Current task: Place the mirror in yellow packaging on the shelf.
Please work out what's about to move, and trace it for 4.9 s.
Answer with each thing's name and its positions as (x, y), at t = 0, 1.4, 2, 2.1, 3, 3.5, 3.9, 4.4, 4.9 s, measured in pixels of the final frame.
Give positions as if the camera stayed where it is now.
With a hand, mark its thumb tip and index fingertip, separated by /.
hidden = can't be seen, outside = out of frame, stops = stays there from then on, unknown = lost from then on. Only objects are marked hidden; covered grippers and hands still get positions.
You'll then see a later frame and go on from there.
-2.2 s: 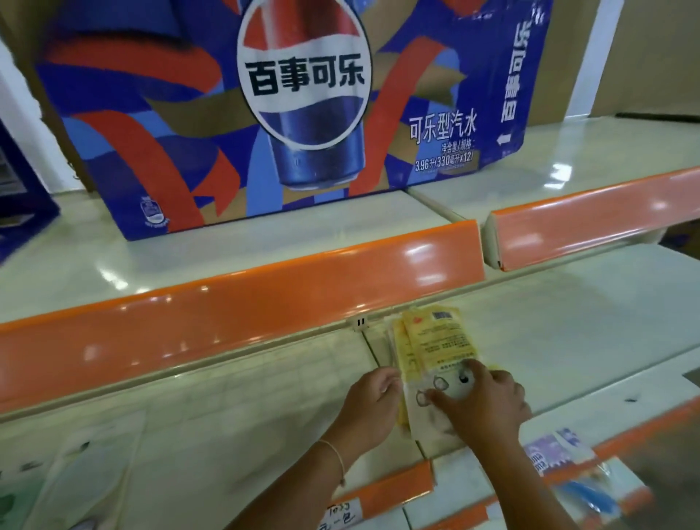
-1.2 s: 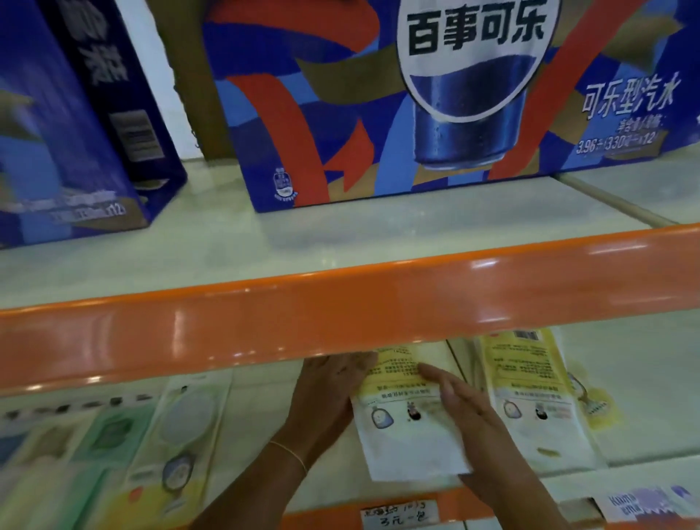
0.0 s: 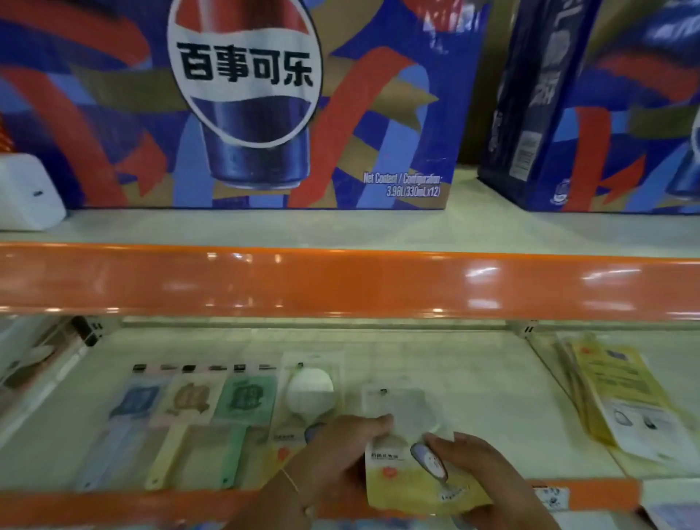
green hand mirror in yellow packaging: (416, 450) (317, 422) (313, 422) (313, 422) (300, 416) stops
green hand mirror in yellow packaging: (632, 399) (632, 399) (632, 399) (632, 399) (632, 399) (632, 399) (632, 398) (641, 391) (535, 413)
left hand: (397, 423)/(402, 445) (270, 443)/(269, 428) (275, 451)/(275, 435) (275, 451)/(274, 434) (381, 423)/(379, 420) (593, 413)/(576, 387) (615, 408)/(594, 385) (587, 378)/(561, 369) (520, 371)/(514, 371)
right hand: (421, 434)/(419, 444) (332, 404)/(346, 424) (330, 404)/(344, 394) (331, 404)/(343, 396) (430, 409)/(421, 404) (635, 402)/(642, 400) (620, 414)/(652, 381) (633, 405)/(640, 362) (549, 426)/(540, 392)

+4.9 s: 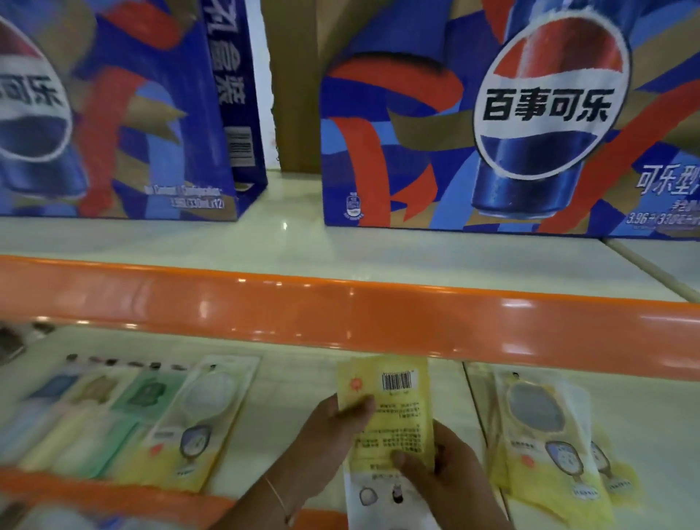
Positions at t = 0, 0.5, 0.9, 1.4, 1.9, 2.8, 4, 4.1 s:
green hand mirror in yellow packaging: (387, 443) (301, 417) (247, 410) (219, 409) (203, 441) (218, 425) (201, 425) (201, 426)
left hand: (377, 395)/(384, 394) (282, 409)/(288, 402) (225, 418)/(231, 392) (209, 408)/(222, 380) (191, 419)/(226, 416) (139, 410)/(149, 408) (131, 449)/(145, 430) (131, 451)/(144, 433)
right hand: (395, 459)/(399, 420) (299, 433)/(300, 425) (244, 419)/(249, 393) (251, 410)/(244, 395) (209, 425)/(219, 409) (217, 414)/(224, 415) (194, 406)/(224, 429) (194, 407)/(225, 431)

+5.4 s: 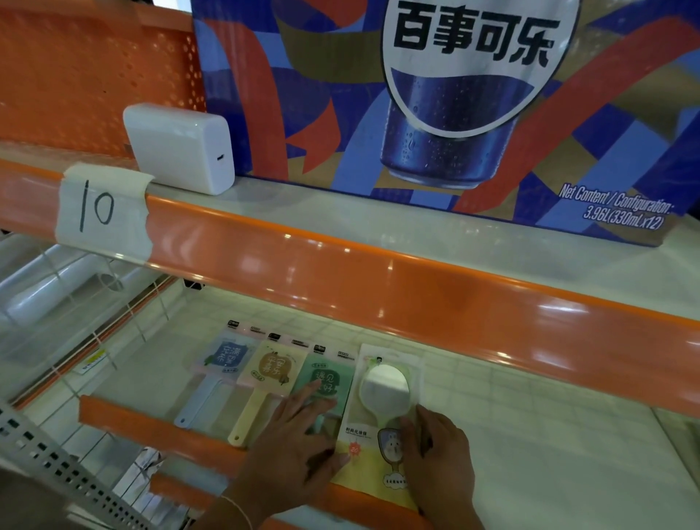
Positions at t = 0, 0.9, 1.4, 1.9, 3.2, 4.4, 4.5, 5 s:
yellow hand mirror in yellow packaging: outside outside outside outside (562, 494) (454, 443) stops
left hand: (348, 454)/(332, 452) (490, 422)/(479, 419) outside outside (503, 443)/(504, 446) (403, 471)/(395, 437) stops
right hand: (405, 417)/(413, 404) (587, 451)/(582, 441) outside outside (567, 483)/(567, 477) (452, 464)/(449, 449) (453, 465)/(450, 449) (451, 468)/(455, 453)

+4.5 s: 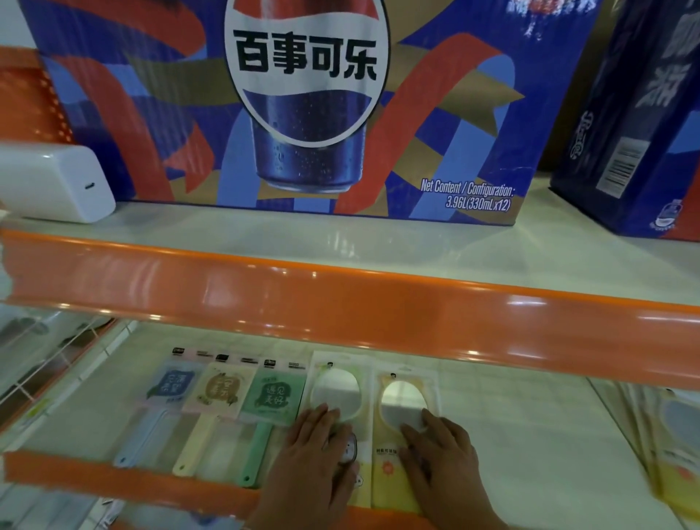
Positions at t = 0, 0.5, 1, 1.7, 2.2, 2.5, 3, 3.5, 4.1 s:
yellow hand mirror in yellow packaging: (685, 454) (685, 454) (685, 454) (676, 461) outside (697, 476) (615, 484) (502, 465) (412, 436)
left hand: (356, 470)/(348, 437) (355, 474)/(348, 440) (393, 461)/(376, 456) (691, 471)/(667, 433) outside/(679, 430) (686, 430)/(685, 455) (600, 417)/(621, 446) (448, 411)/(439, 435) (357, 454)/(351, 431)
right hand: (403, 456)/(402, 440) (401, 458)/(407, 444) (468, 430)/(465, 459) (691, 477)/outside outside outside (663, 469)/(661, 437) (519, 445)/(528, 419) (423, 416)/(443, 401)

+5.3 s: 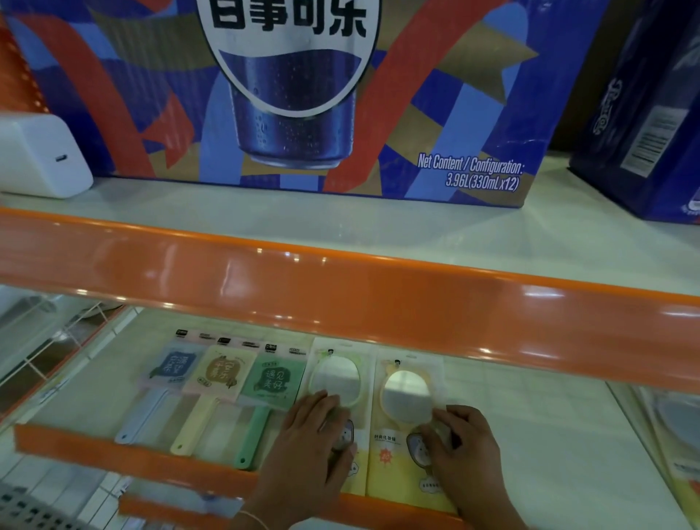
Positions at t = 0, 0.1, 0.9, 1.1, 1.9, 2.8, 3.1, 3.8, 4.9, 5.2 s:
pink hand mirror in yellow packaging: (684, 448) (684, 448) (684, 448) (684, 448) outside (556, 454) (515, 461) (485, 433) stops
left hand: (353, 447)/(348, 419) (352, 446)/(348, 419) (430, 430)/(419, 424) (530, 428)/(518, 409) (697, 454)/(691, 447) (544, 412)/(552, 438) (500, 420)/(502, 450) (426, 456)/(416, 431) (426, 463)/(415, 436) (430, 460)/(417, 434)
right hand: (423, 432)/(431, 414) (424, 432)/(430, 414) (507, 422)/(499, 415) (629, 441)/(622, 432) outside (629, 469)/(625, 454) (560, 485)/(564, 457) (504, 454)/(507, 431) (489, 460)/(478, 434) (486, 460)/(479, 439)

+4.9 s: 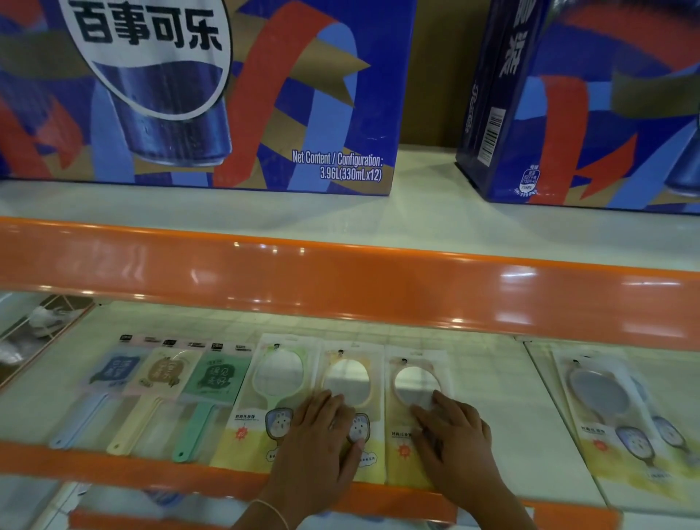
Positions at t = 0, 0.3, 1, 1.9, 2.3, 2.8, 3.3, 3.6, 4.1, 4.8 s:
pink hand mirror in yellow packaging: (419, 415) (419, 415) (413, 416) (401, 412) stops
pink hand mirror in yellow packaging: (615, 426) (615, 426) (615, 426) (630, 427) (641, 423) (632, 420) (623, 429) (620, 450) (593, 471) (527, 483)
left hand: (359, 441)/(352, 418) (360, 437)/(353, 415) (363, 437)/(355, 414) (614, 438)/(597, 410) (604, 433)/(592, 417) (582, 392)/(594, 407) (560, 391)/(571, 413) (570, 406)/(587, 429) (538, 406)/(553, 434) (492, 434)/(501, 449)
right hand: (415, 432)/(411, 412) (413, 433)/(411, 416) (417, 441)/(410, 428) (619, 452)/(641, 427) (655, 444)/(654, 415) (655, 445)/(653, 402) (666, 452)/(642, 413) (630, 426)/(615, 421) (597, 431)/(582, 432) (526, 434)/(517, 449)

